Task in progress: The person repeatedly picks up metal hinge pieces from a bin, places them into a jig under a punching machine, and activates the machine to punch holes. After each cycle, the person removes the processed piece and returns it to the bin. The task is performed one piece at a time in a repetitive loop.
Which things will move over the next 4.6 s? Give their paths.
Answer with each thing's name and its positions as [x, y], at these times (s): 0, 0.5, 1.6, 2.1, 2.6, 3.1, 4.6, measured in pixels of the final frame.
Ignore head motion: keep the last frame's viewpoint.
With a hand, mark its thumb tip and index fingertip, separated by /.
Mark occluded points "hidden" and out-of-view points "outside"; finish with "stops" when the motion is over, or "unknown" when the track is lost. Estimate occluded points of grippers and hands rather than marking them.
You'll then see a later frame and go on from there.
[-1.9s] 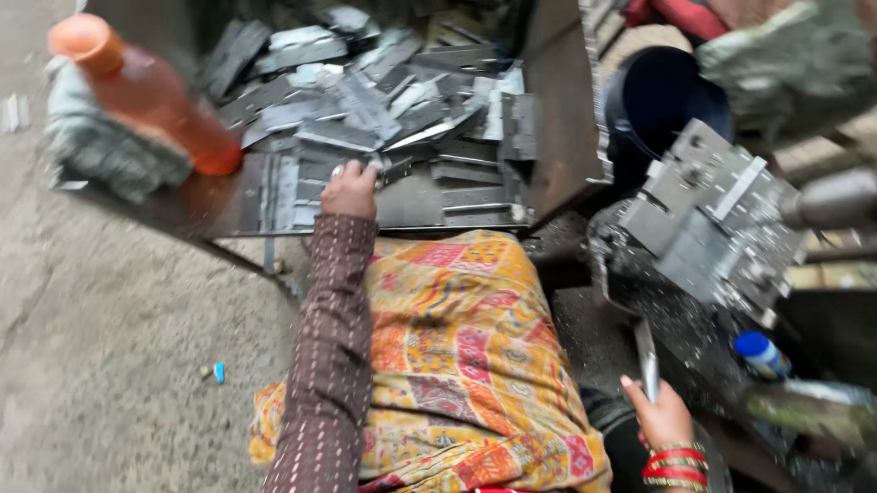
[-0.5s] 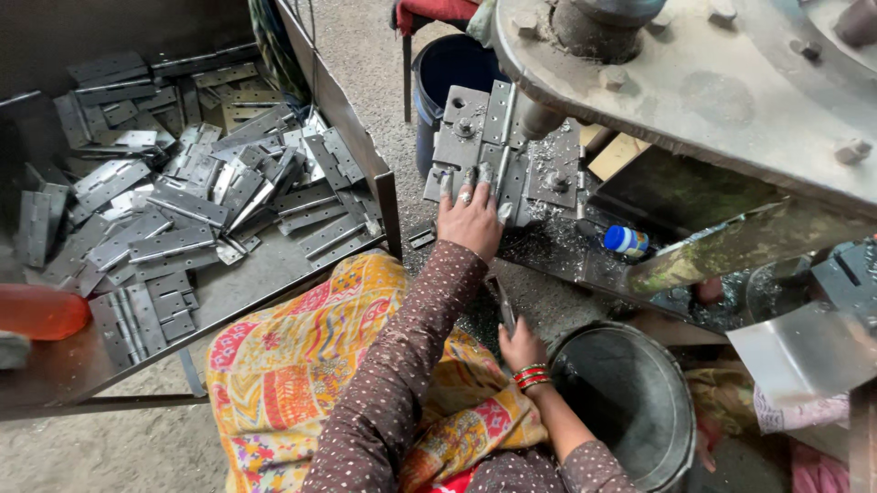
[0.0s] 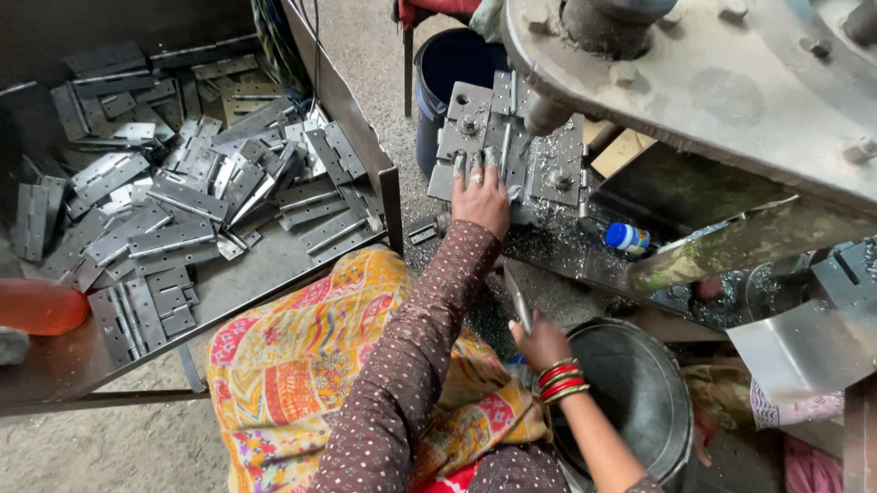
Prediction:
steel hinge: [506, 148] [514, 144] [514, 125] [518, 226] [478, 167] [516, 183] [518, 142]
left hand: [497, 192]/[495, 183] [502, 198]/[500, 193] [499, 172]/[500, 170] [509, 253]/[513, 234] [506, 205]/[512, 184] [508, 223]/[500, 203] [509, 185]/[507, 177]

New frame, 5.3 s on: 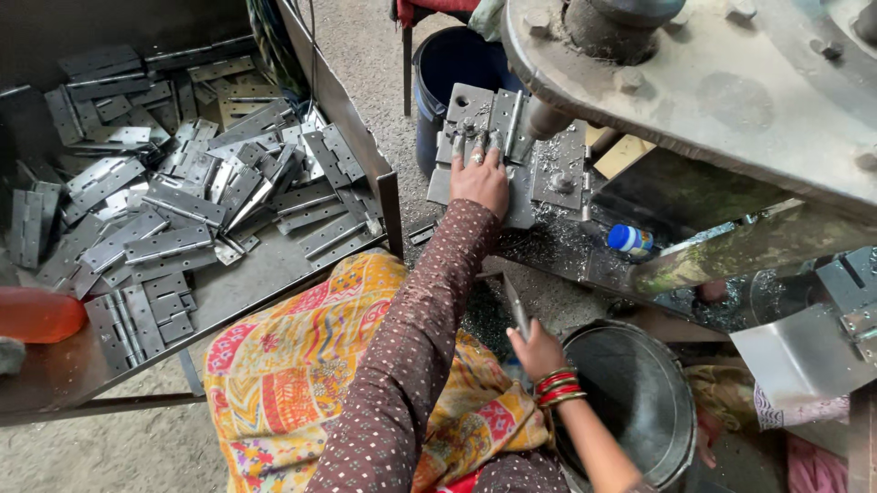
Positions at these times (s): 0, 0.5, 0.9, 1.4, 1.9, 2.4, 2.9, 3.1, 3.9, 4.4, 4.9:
metal machine lever handle: [517, 308] [527, 305] [547, 294] [549, 288] [535, 291] [525, 296] [525, 301] [521, 299] [525, 299] [527, 296] [507, 310]
steel hinge: [170, 249] [170, 249] [170, 249] [167, 258] [163, 262] [374, 176] [472, 182] [475, 189] [478, 189] [504, 196] [505, 181]
left hand: [499, 173]/[498, 169] [421, 209]/[422, 183] [226, 242]/[169, 208] [232, 241]/[191, 234] [157, 282]/[132, 284] [373, 217]/[376, 193] [463, 230]/[486, 206] [472, 232]/[481, 211] [462, 236]/[484, 215] [488, 241]/[489, 216] [488, 221]/[486, 206]
right hand: [511, 330]/[525, 336] [514, 327]/[531, 327] [535, 323]/[546, 328] [541, 316]/[552, 321] [524, 316]/[537, 323] [517, 322]/[535, 324] [516, 324]/[535, 323] [514, 324]/[535, 325] [516, 326]/[540, 328] [517, 322]/[539, 319] [501, 329]/[515, 330]

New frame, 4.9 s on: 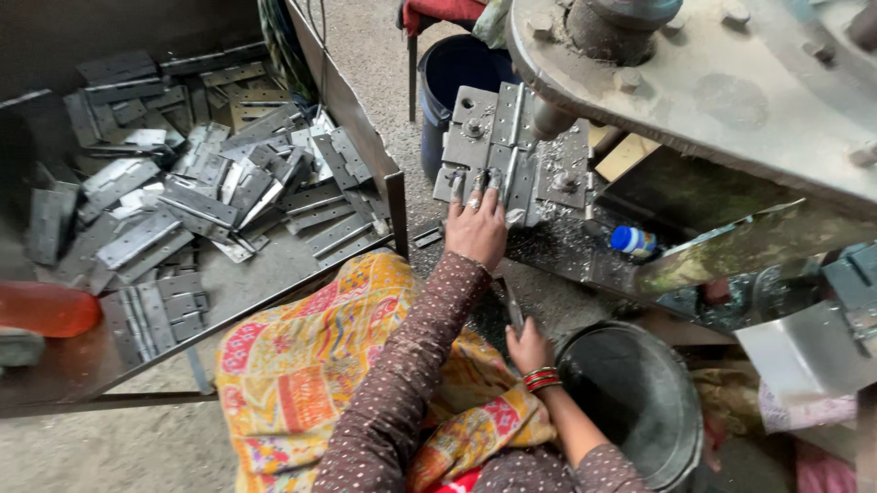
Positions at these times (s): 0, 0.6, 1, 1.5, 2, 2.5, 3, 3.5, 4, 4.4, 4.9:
metal machine lever handle: [513, 308] [524, 301] [530, 295] [520, 306] [516, 308] [513, 312] [528, 295] [535, 293] [535, 297] [533, 296] [517, 307]
steel hinge: [517, 115] [525, 94] [519, 96] hidden hidden hidden hidden hidden hidden hidden hidden
steel hinge: [511, 178] [520, 153] [513, 159] [514, 160] [517, 142] [518, 128] [511, 177] [514, 229] [492, 181] [517, 198] [517, 175]
left hand: [495, 217]/[493, 202] [504, 197]/[501, 188] [507, 201]/[503, 191] [504, 201]/[500, 196] [507, 189]/[503, 183] [506, 169]/[502, 171] [499, 241]/[501, 231] [508, 204]/[498, 192] [516, 190]/[509, 169] [510, 239]/[501, 210] [506, 211]/[501, 195]
right hand: [506, 327]/[521, 328] [516, 326]/[527, 328] [523, 322]/[541, 326] [514, 331]/[529, 336] [507, 326]/[521, 328] [508, 325]/[524, 329] [525, 318]/[545, 320] [527, 320]/[542, 328] [528, 320]/[544, 326] [522, 321]/[540, 322] [509, 326]/[524, 326]

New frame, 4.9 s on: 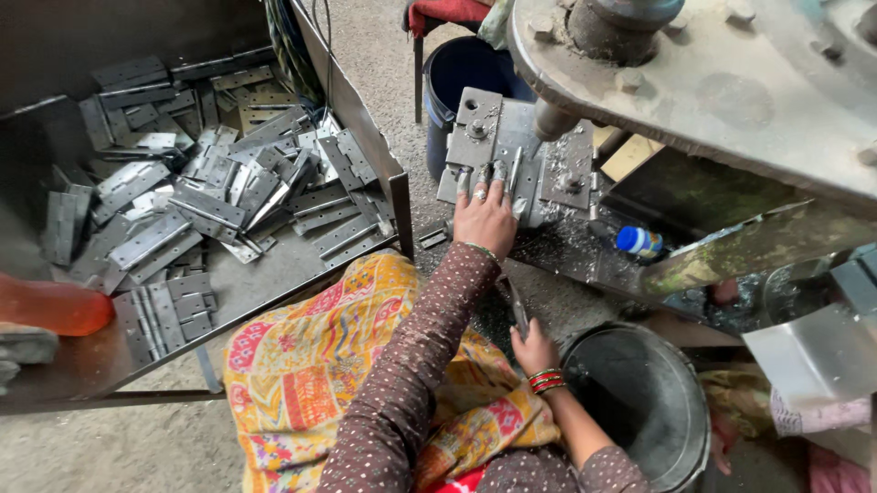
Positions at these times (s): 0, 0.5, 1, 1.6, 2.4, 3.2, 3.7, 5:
metal machine lever handle: [517, 308] [518, 309] [529, 297] [530, 300] [536, 297] [546, 294] [539, 290] [520, 308]
steel hinge: [515, 177] [511, 159] [516, 144] [518, 133] [517, 127] [517, 127] [517, 127] [530, 112]
steel hinge: [210, 210] [210, 210] [210, 210] [210, 210] [210, 210] [233, 203] [249, 213] [521, 181]
left hand: [505, 212]/[499, 197] [504, 191]/[499, 182] [506, 194]/[503, 185] [503, 187]/[504, 180] [313, 219]/[291, 197] [263, 229]/[237, 208] [238, 236]/[220, 231] [500, 227]/[496, 214]
right hand: [509, 327]/[523, 328] [513, 328]/[524, 335] [523, 329]/[548, 333] [525, 329]/[542, 336] [528, 325]/[540, 330] [538, 322]/[549, 328] [529, 314]/[543, 321] [509, 329]/[524, 330]

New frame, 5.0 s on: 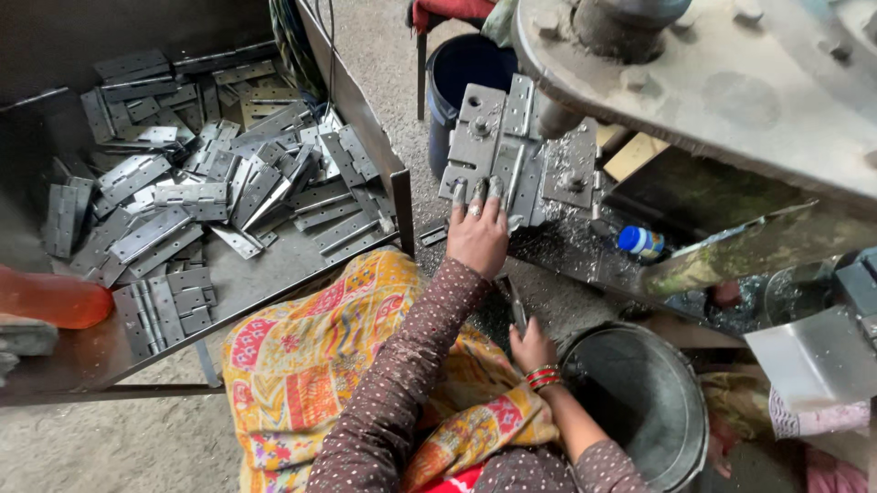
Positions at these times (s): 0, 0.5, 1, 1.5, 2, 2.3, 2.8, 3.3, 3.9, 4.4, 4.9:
steel hinge: [517, 178] [514, 159] [517, 141] [520, 138] [517, 127] [511, 188] [511, 170] [497, 185] [517, 172] [514, 158] [521, 145]
left hand: [495, 225]/[491, 212] [504, 197]/[501, 188] [508, 188]/[505, 182] [504, 185]/[504, 183] [504, 170]/[502, 170] [503, 240]/[502, 222] [528, 195]/[525, 182] [508, 219]/[480, 189] [505, 215]/[499, 200] [506, 191]/[502, 180] [511, 194]/[510, 182]
right hand: [505, 328]/[519, 329] [509, 323]/[525, 326] [521, 326]/[538, 334] [523, 329]/[541, 334] [511, 329]/[523, 331] [519, 321]/[536, 325] [519, 325]/[535, 331] [518, 324]/[535, 328] [504, 324]/[519, 326] [510, 325]/[525, 327] [523, 333]/[541, 344]

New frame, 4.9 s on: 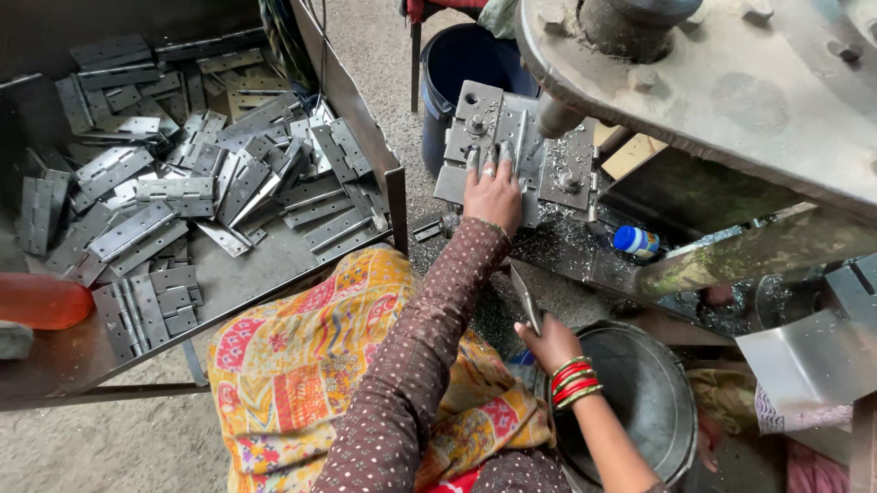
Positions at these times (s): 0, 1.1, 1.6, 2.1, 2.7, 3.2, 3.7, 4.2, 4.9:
metal machine lever handle: [526, 300] [510, 306] [554, 306] [553, 298] [535, 298] [530, 300] stops
steel hinge: [519, 142] [517, 129] [517, 129] [517, 129] [517, 129] [517, 129] [520, 120] [523, 124] [526, 114]
steel hinge: [138, 236] [138, 236] [138, 236] [182, 259] [417, 151] [484, 196] [515, 186] [517, 190] [519, 176]
left hand: [509, 192]/[508, 181] [489, 194]/[489, 190] [183, 265]/[151, 222] [186, 259]/[184, 253] [426, 186]/[440, 152] [491, 233]/[462, 185] [528, 219]/[503, 211] [517, 228]/[505, 215] [505, 214]/[501, 205]
right hand: [520, 332]/[538, 343] [502, 325]/[518, 325] [536, 327]/[546, 331] [539, 323]/[550, 329] [525, 323]/[543, 327] [523, 323]/[540, 326] [521, 328]/[538, 330] [517, 325]/[534, 333] [524, 330]/[543, 334]

